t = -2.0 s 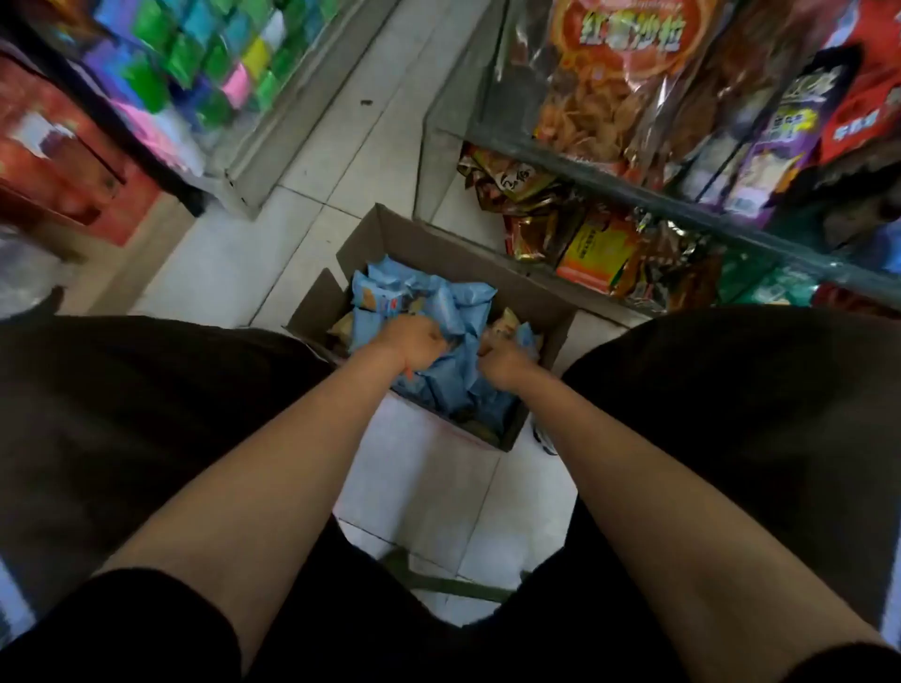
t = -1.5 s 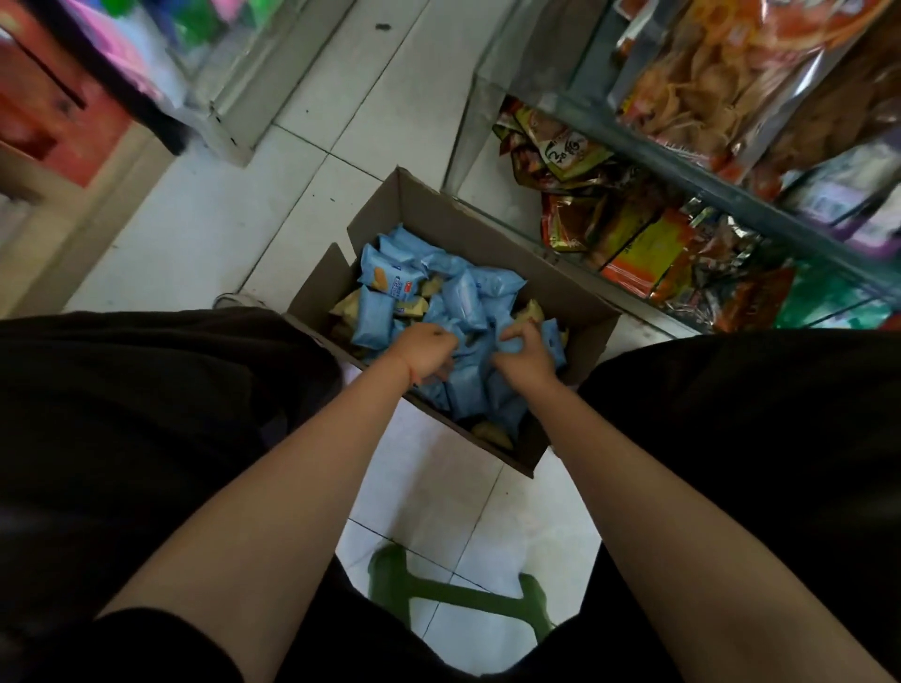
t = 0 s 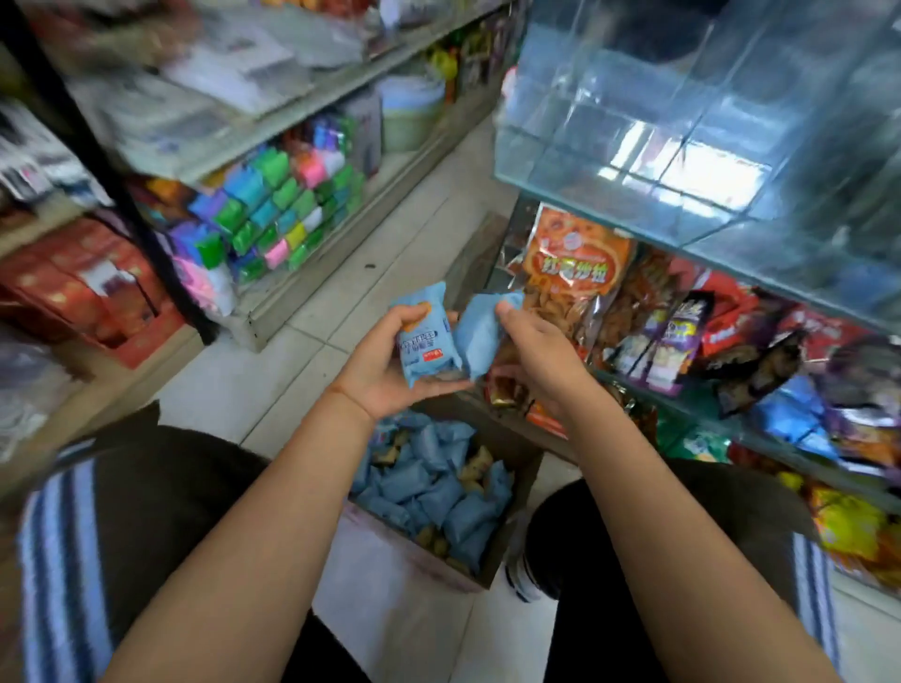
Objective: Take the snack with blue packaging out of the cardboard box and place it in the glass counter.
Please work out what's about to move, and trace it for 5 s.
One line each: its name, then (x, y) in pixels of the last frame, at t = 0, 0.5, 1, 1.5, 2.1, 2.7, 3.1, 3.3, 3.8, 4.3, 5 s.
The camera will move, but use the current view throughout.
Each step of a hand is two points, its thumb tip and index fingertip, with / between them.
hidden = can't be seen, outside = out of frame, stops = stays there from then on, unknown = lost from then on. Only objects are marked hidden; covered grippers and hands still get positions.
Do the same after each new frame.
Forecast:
blue snack packet: (483, 331) (602, 286) (872, 161) outside (845, 274) outside (890, 122) (887, 124) (877, 122) outside hidden
blue snack packet: (427, 335) (637, 350) hidden outside outside outside outside outside outside outside outside
left hand: (432, 311)/(453, 322) (528, 237)/(573, 262) outside/(894, 111) (894, 217)/outside (777, 226)/(782, 212) (772, 215)/(768, 204) (768, 213)/(767, 199) (772, 213)/(768, 198) (775, 210)/(770, 197) (795, 214)/(770, 202) (874, 172)/(858, 142)
right hand: (495, 307)/(482, 320) (624, 302)/(629, 251) (823, 240)/(864, 115) (900, 218)/outside (886, 241)/(824, 233) (845, 165)/(846, 159) (832, 170)/(847, 153) (825, 176)/(836, 155) (828, 175)/(839, 151) (853, 135)/(870, 111) (884, 136)/(867, 148)

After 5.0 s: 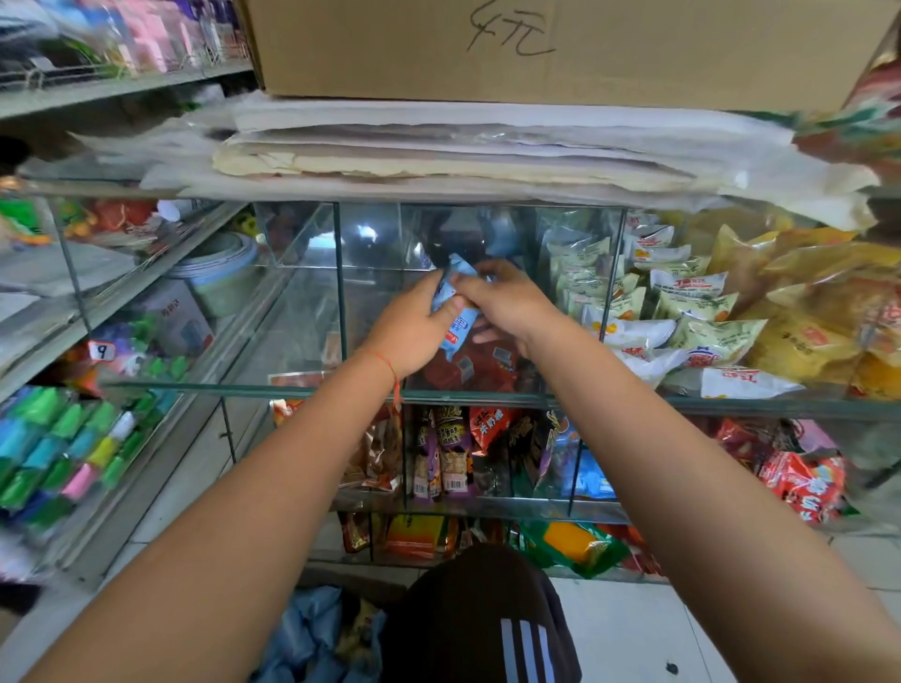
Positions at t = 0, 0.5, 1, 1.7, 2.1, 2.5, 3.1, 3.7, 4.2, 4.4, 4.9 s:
blue snack packet: hidden hidden hidden hidden hidden hidden (494, 322) (429, 276) (420, 254) (417, 248) (419, 258)
blue snack packet: (455, 303) (448, 315) (440, 315) (407, 246) (404, 245) (402, 247) (395, 238) stops
left hand: (463, 298)/(454, 272) (448, 307)/(422, 267) (436, 306)/(416, 272) (458, 343)/(422, 380) (459, 341)/(423, 376) (458, 342)/(424, 375) stops
right hand: (453, 272)/(464, 274) (469, 292)/(485, 283) (441, 329)/(468, 321) (406, 270)/(423, 259) (412, 261)/(426, 249) (426, 253)/(430, 248) (480, 304)/(491, 281) (428, 249)/(447, 266) (412, 278)/(425, 262) (412, 270)/(423, 242) (409, 282)/(426, 263)

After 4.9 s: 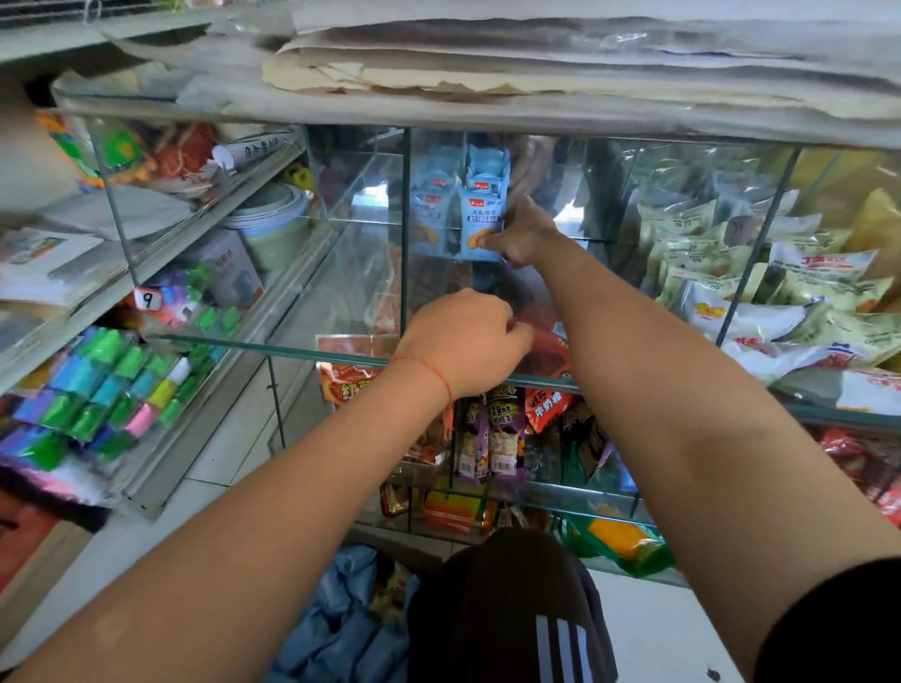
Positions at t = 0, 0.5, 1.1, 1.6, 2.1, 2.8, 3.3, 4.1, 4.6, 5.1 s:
blue snack packet: hidden hidden hidden hidden (311, 608) (246, 603) (187, 581) (527, 272) (515, 278) (515, 285)
blue snack packet: hidden hidden hidden hidden hidden (348, 630) (259, 514) (594, 207) (541, 189) (533, 206)
left hand: (527, 313)/(493, 344) (468, 345)/(438, 383) (296, 619)/(293, 627) (292, 637)/(283, 656) (322, 622)/(310, 603) (277, 588)/(273, 594) (191, 531)/(244, 523) (544, 287)/(503, 246) (511, 277)/(489, 261) (515, 285)/(492, 269)
right hand: (471, 243)/(489, 222) (503, 218)/(512, 246) (335, 599)/(349, 598) (354, 673)/(380, 618) (332, 585)/(329, 598) (328, 620)/(342, 597) (268, 514)/(268, 513) (548, 230)/(574, 234) (524, 195)/(552, 188) (526, 232)/(541, 208)

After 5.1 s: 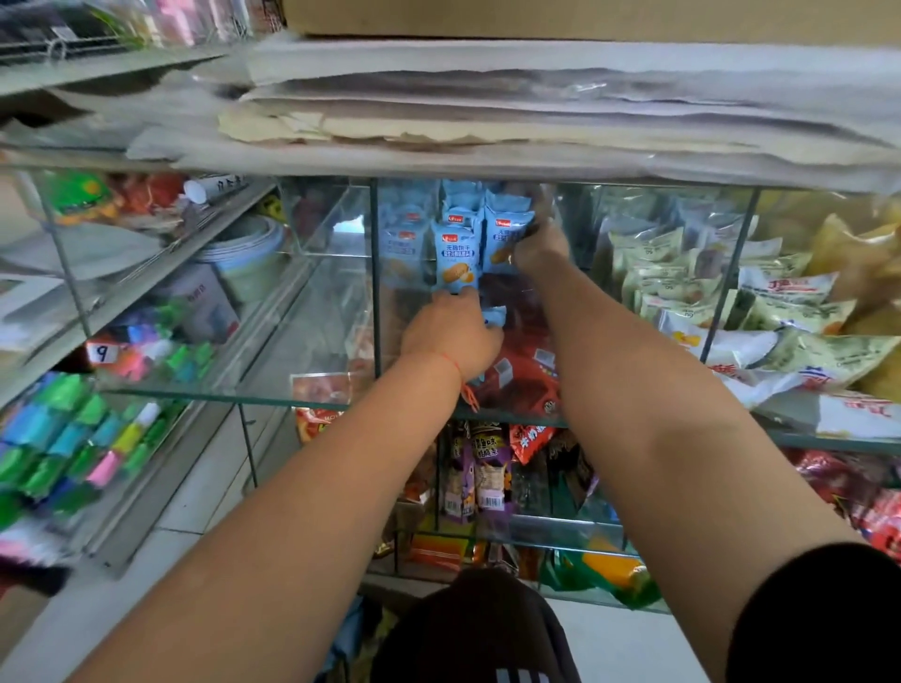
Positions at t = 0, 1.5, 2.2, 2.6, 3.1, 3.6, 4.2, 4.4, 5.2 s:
blue snack packet: (493, 318) (510, 258) stops
blue snack packet: (507, 237) (511, 213) stops
blue snack packet: hidden hidden hidden hidden hidden outside (249, 656) (247, 664) (145, 665)
blue snack packet: hidden hidden hidden hidden hidden (282, 639) (279, 643) (287, 640) (221, 617)
left hand: (492, 318)/(469, 301) (496, 364)/(474, 354) (495, 358)/(471, 356) (393, 415)/(384, 425) outside outside (269, 665)/(249, 659) (251, 643)/(250, 652) (156, 620)/(164, 631)
right hand: (502, 262)/(515, 237) (497, 275)/(516, 258) (509, 266)/(547, 242) (464, 306)/(455, 326) (261, 628)/(262, 645) outside/(292, 662) (292, 637)/(298, 634) outside/(289, 645) (241, 637)/(244, 590)

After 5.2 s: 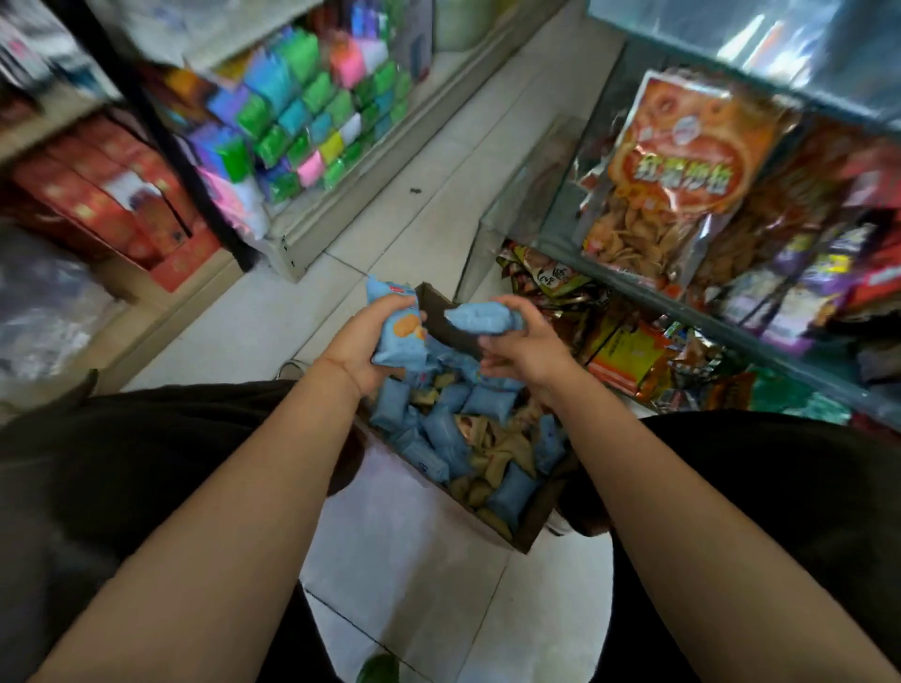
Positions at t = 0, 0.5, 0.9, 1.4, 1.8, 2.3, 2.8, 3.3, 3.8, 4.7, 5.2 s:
blue snack packet: (400, 331) (606, 130) outside outside outside outside outside outside outside outside outside
blue snack packet: (483, 318) outside hidden outside outside outside outside outside outside stops
left hand: (414, 298)/(420, 311) outside/(806, 60) unknown
right hand: (479, 348)/(486, 310) outside/(816, 56) outside outside outside outside outside outside outside outside outside

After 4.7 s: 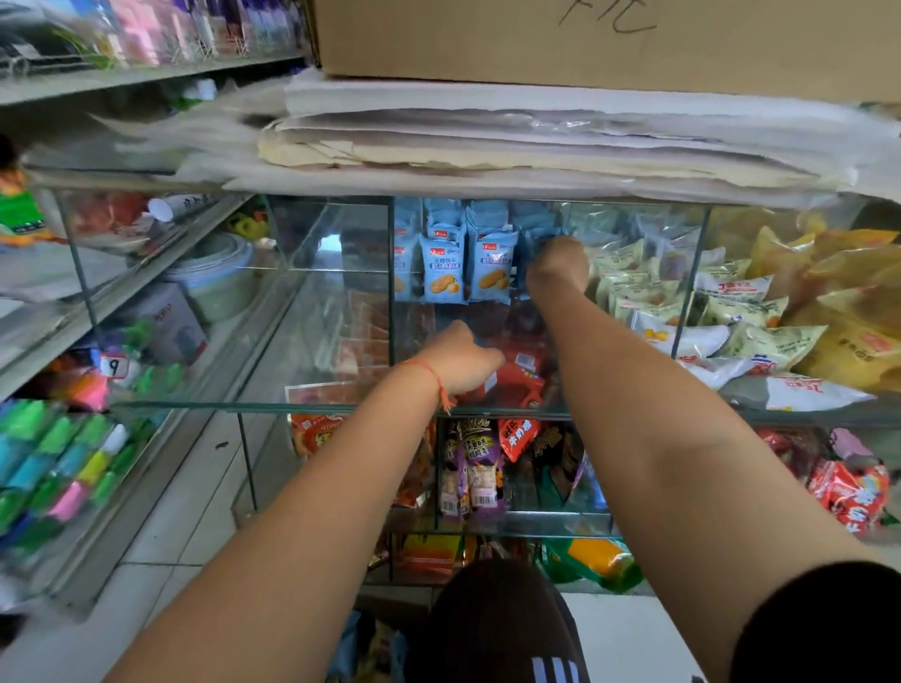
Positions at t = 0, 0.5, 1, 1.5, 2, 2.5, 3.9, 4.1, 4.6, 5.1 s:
blue snack packet: hidden hidden hidden outside outside outside (503, 323) (496, 355) (500, 364) (495, 318)
blue snack packet: hidden hidden hidden hidden hidden (288, 662) (535, 317) (511, 281) (443, 287) (452, 276)
left hand: (500, 353)/(478, 348) (499, 357)/(484, 349) (327, 575)/(318, 588) outside outside outside (495, 342)/(460, 299) (483, 346)/(456, 327) (484, 343)/(461, 312) (462, 327)/(451, 297)
right hand: (554, 258)/(555, 257) (547, 254)/(555, 253) (327, 462)/(351, 459) outside outside (318, 586)/(319, 602) (520, 276)/(540, 269) (487, 263)/(498, 262) (452, 286)/(471, 266) (482, 255)/(484, 277)

